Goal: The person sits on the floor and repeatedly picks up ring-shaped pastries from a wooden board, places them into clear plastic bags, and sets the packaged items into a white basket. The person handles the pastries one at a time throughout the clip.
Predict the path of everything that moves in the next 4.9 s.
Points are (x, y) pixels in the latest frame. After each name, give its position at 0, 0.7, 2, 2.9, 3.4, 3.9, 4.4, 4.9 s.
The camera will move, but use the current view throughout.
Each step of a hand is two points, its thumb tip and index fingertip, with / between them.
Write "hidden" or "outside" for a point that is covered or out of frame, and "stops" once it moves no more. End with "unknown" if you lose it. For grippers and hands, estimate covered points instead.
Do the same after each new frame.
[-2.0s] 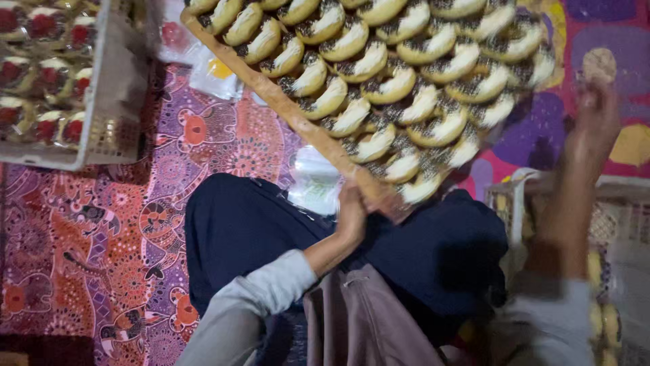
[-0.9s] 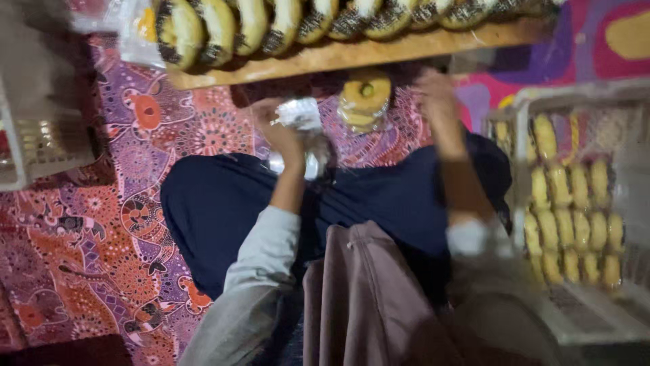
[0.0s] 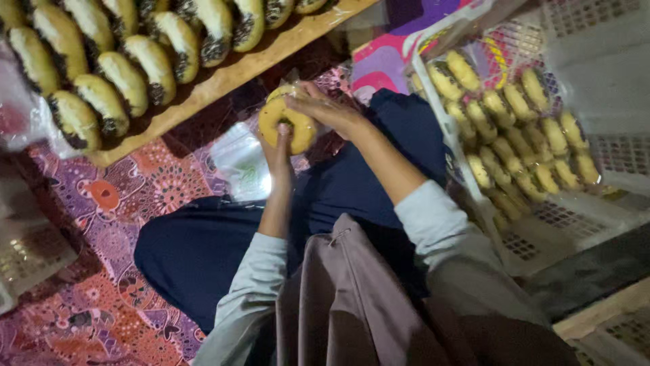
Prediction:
stack of wrapped ring pastries: (287, 123) (530, 62) hidden hidden hidden hidden hidden hidden
ring pastry with cream and sprinkles: (74, 121) (74, 121) (74, 121) (74, 121) (74, 121) (98, 155) (97, 226) (118, 263)
clear plastic bag with green logo: hidden hidden (251, 188) (205, 216) (135, 215) (98, 217) (92, 221) (135, 255)
left hand: (280, 124)/(271, 112) (246, 142)/(246, 155) (245, 183)/(241, 174) (189, 195)/(160, 186) (145, 204)/(115, 191) (73, 230)/(85, 200) (82, 239)/(78, 183) (223, 246)/(140, 252)
right hand: (290, 106)/(291, 83) (546, 65)/(554, 45) (299, 146)/(292, 133) (203, 193)/(200, 187) (181, 231)/(150, 226) (149, 152)/(95, 107) (152, 234)/(114, 183) (179, 232)/(150, 202)

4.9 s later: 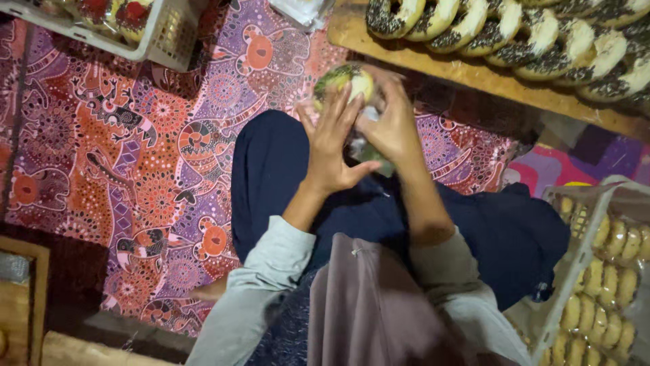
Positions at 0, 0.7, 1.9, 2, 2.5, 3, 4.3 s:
ring pastry with cream and sprinkles: (343, 88) (290, 171) (289, 146) (297, 164) (451, 122) (455, 137) (455, 137)
clear plastic bag with green logo: (343, 94) (292, 168) (289, 146) (297, 164) (450, 122) (455, 138) (455, 138)
clear plastic bag with green logo: (389, 132) (389, 132) (389, 132) (389, 132) (389, 132) (393, 123) (335, 43)
left hand: (380, 154)/(340, 93) (271, 147)/(276, 141) (259, 165)/(264, 175) (271, 171)/(272, 180) (391, 103)/(393, 96) (385, 116)/(388, 112) (297, 34)/(317, 20)
right hand: (354, 108)/(364, 63) (289, 159)/(278, 147) (312, 139)/(321, 151) (315, 154)/(323, 164) (470, 112)/(477, 104) (429, 95)/(435, 86) unknown

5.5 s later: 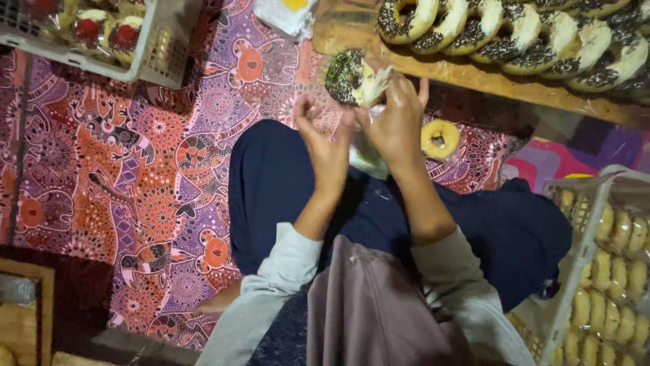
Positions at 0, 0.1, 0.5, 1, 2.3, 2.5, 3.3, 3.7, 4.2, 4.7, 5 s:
ring pastry with cream and sprinkles: (354, 77) (353, 82) (333, 119) (280, 178) (256, 188) (262, 190) (277, 189) (279, 175) (409, 137) (432, 153) (432, 153)
clear plastic bag with green logo: (352, 81) (352, 91) (335, 123) (282, 171) (254, 188) (261, 191) (278, 181) (280, 174) (407, 138) (433, 154) (433, 154)
clear plastic bag with green logo: (373, 142) (373, 142) (373, 142) (373, 142) (373, 142) (373, 142) (373, 142) (373, 142) (373, 142) (388, 142) (381, 148)
left hand: (357, 110)/(326, 95) (373, 129)/(334, 106) (355, 172)/(341, 138) (261, 179)/(262, 174) (257, 170)/(263, 161) (264, 171)/(269, 165) (245, 166)/(263, 162) (260, 183)/(264, 191) (375, 143)/(370, 133) (382, 142)/(387, 126) (374, 118)/(366, 94)
right hand: (351, 106)/(369, 59) (352, 107)/(370, 66) (342, 134)/(342, 103) (292, 168)/(298, 171) (265, 178)/(251, 165) (275, 163)/(257, 140) (298, 156)/(289, 158) (305, 162)/(315, 172) (425, 128)/(422, 124) (398, 124)/(413, 106) (386, 129)/(386, 120)

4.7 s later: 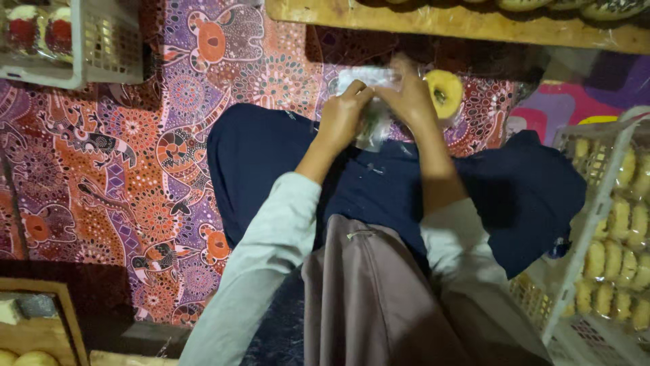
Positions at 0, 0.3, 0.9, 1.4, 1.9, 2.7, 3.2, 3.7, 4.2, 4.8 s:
ring pastry with cream and sprinkles: hidden hidden outside outside (322, 46) (243, 181) (246, 181) (260, 184) (232, 152) (266, 157)
clear plastic bag with green logo: (370, 107) (356, 118) (337, 71) (298, 41) (311, 37) (248, 170) (248, 180) (260, 175) (234, 151) (268, 156)
left hand: (363, 107)/(366, 88) (345, 83)/(332, 56) (324, 72)/(315, 45) (250, 32)/(274, 8) (275, 48)/(314, 6) (221, 164)/(233, 159) (234, 167)/(237, 159) (196, 152)/(225, 134) (203, 166)/(215, 174) (244, 175)/(245, 183)
right hand: (379, 85)/(394, 61) (360, 94)/(358, 83) (331, 110)/(315, 83) (377, 23)/outside (314, 85)/(349, 15) (255, 174)/(256, 168) (247, 153)/(224, 134) (275, 164)/(263, 153) (272, 135)/(278, 136) (336, 142)/(323, 132)

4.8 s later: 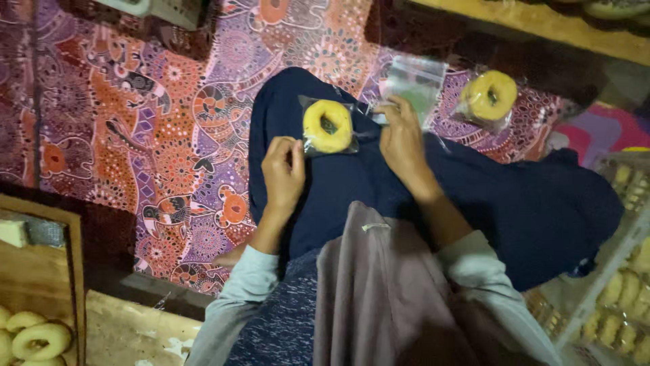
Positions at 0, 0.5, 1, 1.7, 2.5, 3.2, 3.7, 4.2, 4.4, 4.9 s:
ring pastry with cream and sprinkles: (492, 96) (492, 96) (542, 83) (545, 65) outside hidden hidden hidden hidden hidden
ring pastry with cream and sprinkles: (328, 126) (439, 103) (566, 74) (565, 58) outside hidden hidden hidden hidden hidden
clear plastic bag with green logo: (490, 98) (490, 98) (537, 83) (538, 64) outside hidden hidden hidden hidden hidden
clear plastic bag with green logo: (328, 126) (433, 103) (553, 74) (551, 56) outside hidden hidden hidden hidden hidden
left hand: (298, 141)/(297, 150) (434, 110)/(427, 85) (527, 101)/(520, 92) (527, 58)/(520, 52) (620, 120)/(628, 101) (522, 78)/(522, 75) (514, 70)/(514, 71) (505, 71)/(506, 72) (498, 66)/(500, 68) (479, 51)/(470, 40)
right hand: (391, 126)/(381, 113) (469, 96)/(459, 93) (581, 69)/(565, 60) (586, 59)/(569, 65) outside outside outside outside outside outside

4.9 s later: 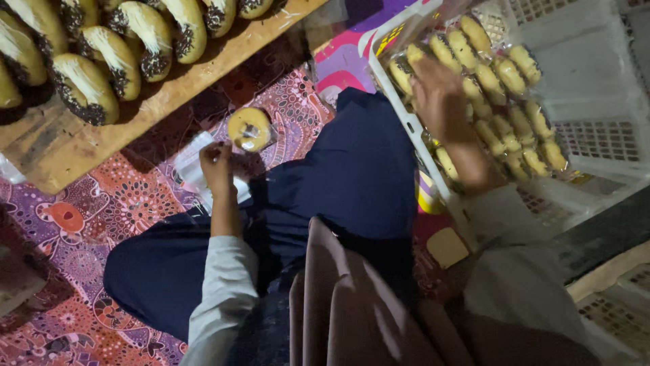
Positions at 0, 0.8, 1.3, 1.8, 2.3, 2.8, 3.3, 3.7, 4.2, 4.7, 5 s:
ring pastry with cream and sprinkles: hidden (98, 140) (98, 140) (98, 140) (101, 125) (105, 201) (102, 210) (99, 219) (129, 354) outside (131, 351)
clear plastic bag with green logo: (201, 168) (209, 192) (185, 202) (113, 201) (82, 193) (68, 199) (68, 213) (80, 234) outside outside outside
left hand: (227, 143)/(218, 143) (191, 185)/(182, 184) (192, 198)/(181, 194) (169, 206)/(144, 206) (77, 202)/(65, 193) (67, 218)/(79, 189) (105, 220)/(124, 172) (170, 226)/(154, 224) (117, 358)/(120, 346) (141, 353)/(141, 345) outside/(110, 365)
right hand: (415, 84)/(419, 57) (260, 123)/(255, 115) (204, 183)/(202, 179) (172, 202)/(135, 173) (153, 139)/(96, 74) (155, 209)/(125, 171) (140, 226)/(99, 188) (147, 220)/(108, 191) (150, 329)/(143, 318) (131, 360)/outside (190, 329)/(164, 306)

